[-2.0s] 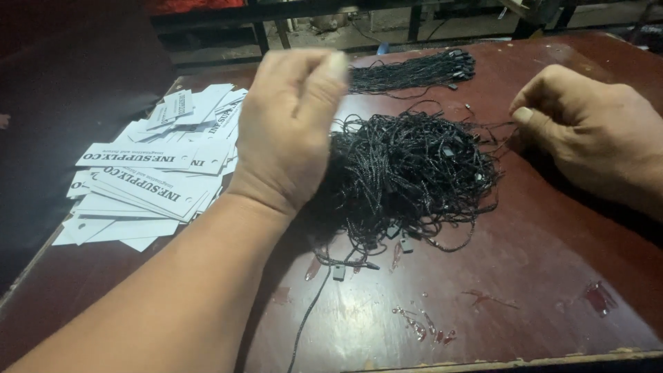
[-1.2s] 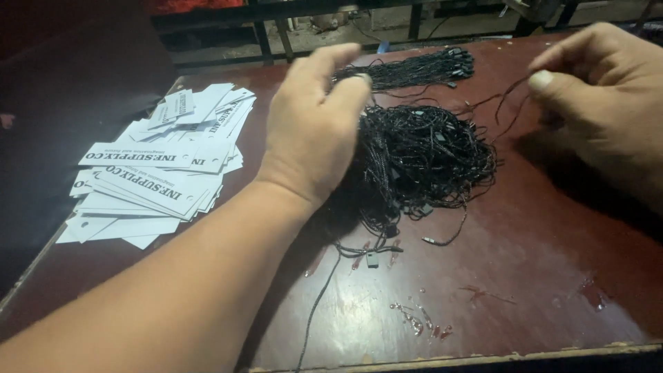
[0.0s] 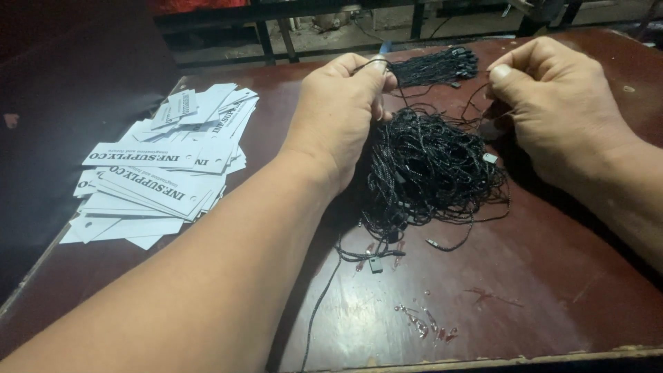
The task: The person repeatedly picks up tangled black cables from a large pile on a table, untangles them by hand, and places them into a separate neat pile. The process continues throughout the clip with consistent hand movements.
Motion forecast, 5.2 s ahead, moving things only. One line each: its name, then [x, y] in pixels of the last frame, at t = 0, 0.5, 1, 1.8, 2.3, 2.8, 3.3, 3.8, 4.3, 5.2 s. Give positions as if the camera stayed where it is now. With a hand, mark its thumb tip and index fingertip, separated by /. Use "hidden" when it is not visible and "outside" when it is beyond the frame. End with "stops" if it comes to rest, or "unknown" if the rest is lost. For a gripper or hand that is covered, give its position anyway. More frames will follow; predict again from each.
black cord with plastic clasp: [440, 112] [456, 112] [447, 104] [446, 109] [434, 111] [437, 109] [472, 108] [467, 95] [466, 118] [421, 117]
left hand: [383, 66]/[393, 80] [413, 96]/[400, 105] [405, 92]/[398, 111] [402, 90]/[392, 120] [371, 79]/[367, 104] [364, 36]/[377, 59] [456, 104]/[457, 115] [478, 110]/[431, 54] [430, 78]/[428, 100] [389, 57]/[390, 79]
right hand: [489, 67]/[495, 77] [509, 65]/[506, 74] [491, 76]/[491, 83] [494, 79]/[492, 84] [495, 82]/[493, 78] [480, 94]/[492, 79] [480, 86]/[500, 78] [480, 82]/[470, 78] [499, 66]/[504, 74] [452, 99]/[444, 121]

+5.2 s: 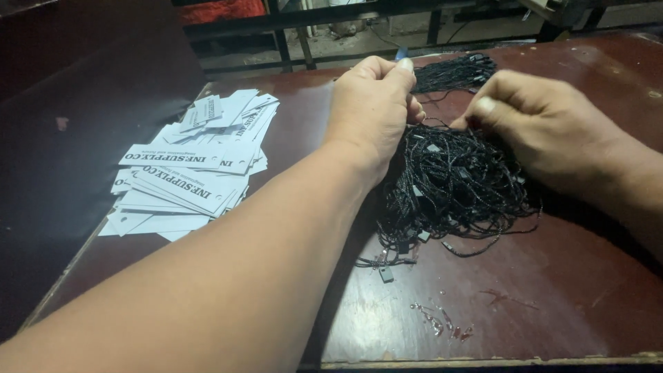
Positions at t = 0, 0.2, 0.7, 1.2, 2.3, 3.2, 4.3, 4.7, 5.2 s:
black cord with plastic clasp: [440, 122] [434, 113] [448, 87] [444, 88] [423, 114] [423, 96] stops
left hand: [409, 64]/[410, 85] [413, 66]/[412, 90] [391, 60]/[383, 74] [345, 60]/[364, 69] [369, 106]/[368, 113] [347, 89]/[348, 100] [355, 113]/[356, 104] [366, 108]/[351, 87] [345, 99]/[333, 88]
right hand: [471, 105]/[463, 126] [459, 119]/[447, 128] [524, 67]/[516, 85] [507, 100]/[504, 90] [489, 98]/[474, 96] [495, 97]/[514, 97] [507, 104]/[491, 96] [500, 100]/[492, 83] [509, 95]/[498, 92]

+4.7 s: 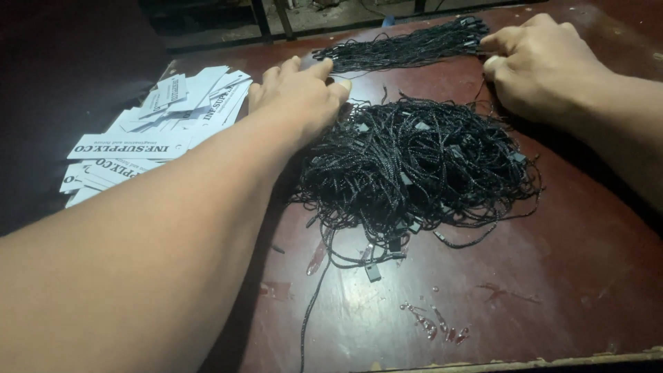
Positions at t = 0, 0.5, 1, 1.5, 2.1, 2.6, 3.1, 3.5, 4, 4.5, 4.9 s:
tangled pile of black cords: [410, 166] [410, 166] [410, 166] [410, 166] [400, 165] [438, 165] [431, 158] [444, 160] [445, 146] stops
left hand: [345, 79]/[329, 57] [321, 69]/[309, 57] [341, 91]/[350, 89] [325, 100]/[341, 102] [331, 100]/[340, 102] [454, 117]/[432, 80] [451, 91]/[427, 96] [445, 97]/[444, 87] [422, 70]/[421, 94] [424, 78]/[425, 96] [420, 76]/[423, 91]
right hand: [492, 65]/[483, 47] [503, 58]/[490, 56] [483, 90]/[468, 81] [473, 76]/[474, 71] [422, 125]/[416, 122] [450, 72]/[431, 67] [451, 87]/[436, 73] [449, 71]/[443, 62] [445, 69]/[456, 79] [461, 69]/[455, 56] [504, 42]/[493, 27]

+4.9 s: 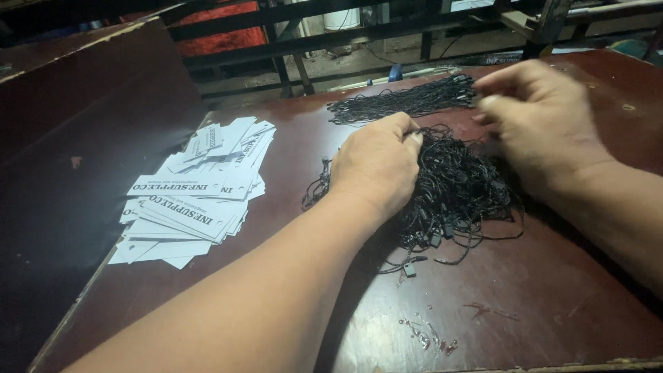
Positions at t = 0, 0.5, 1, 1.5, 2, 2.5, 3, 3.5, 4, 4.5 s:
tangled pile of black cords: [440, 192] [439, 195] [438, 192] [422, 196] stops
black cord with plastic clasp: hidden [491, 180] [494, 150] [472, 102] [430, 116] [425, 114] [419, 136] [424, 121] [409, 126] [407, 130]
left hand: [415, 133]/[419, 143] [485, 159]/[449, 146] [456, 156]/[432, 146] [505, 108]/[453, 63] [377, 116]/[384, 134] [355, 130]/[359, 145] [361, 131]/[363, 145] [354, 114]/[369, 126] [344, 130]/[345, 141] [332, 141]/[342, 128]
right hand: [485, 104]/[475, 92] [496, 173]/[503, 172] [497, 137]/[497, 137] [472, 86]/[476, 76] [481, 115]/[483, 111] [489, 113]/[487, 109] [468, 123]/[466, 125] [483, 115]/[484, 115] [481, 123]/[477, 134] [497, 123]/[482, 115]

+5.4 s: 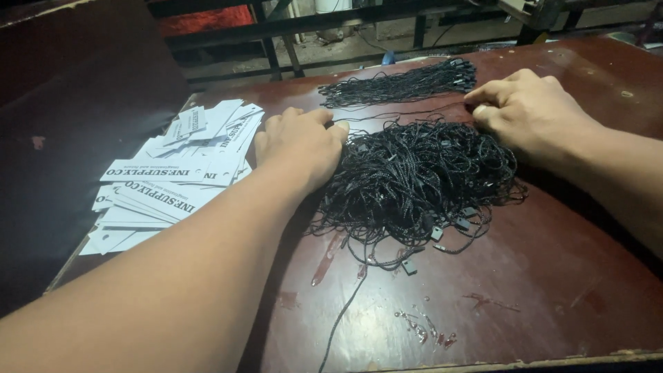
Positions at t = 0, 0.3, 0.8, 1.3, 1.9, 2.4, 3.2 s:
black cord with plastic clasp: [402, 114] [398, 110] [399, 109] [397, 108] [399, 103] stops
left hand: [338, 120]/[331, 115] [336, 121]/[328, 116] [340, 122]/[325, 113] [343, 120]/[329, 115] [354, 107]/[331, 106] [355, 105]/[333, 112] [341, 90]/[316, 85]
right hand: [475, 107]/[466, 105] [463, 105]/[458, 98] [515, 115]/[490, 116] [456, 108]/[452, 104] [454, 103]/[453, 94] [472, 124]/[453, 111] [472, 91]/[472, 76]

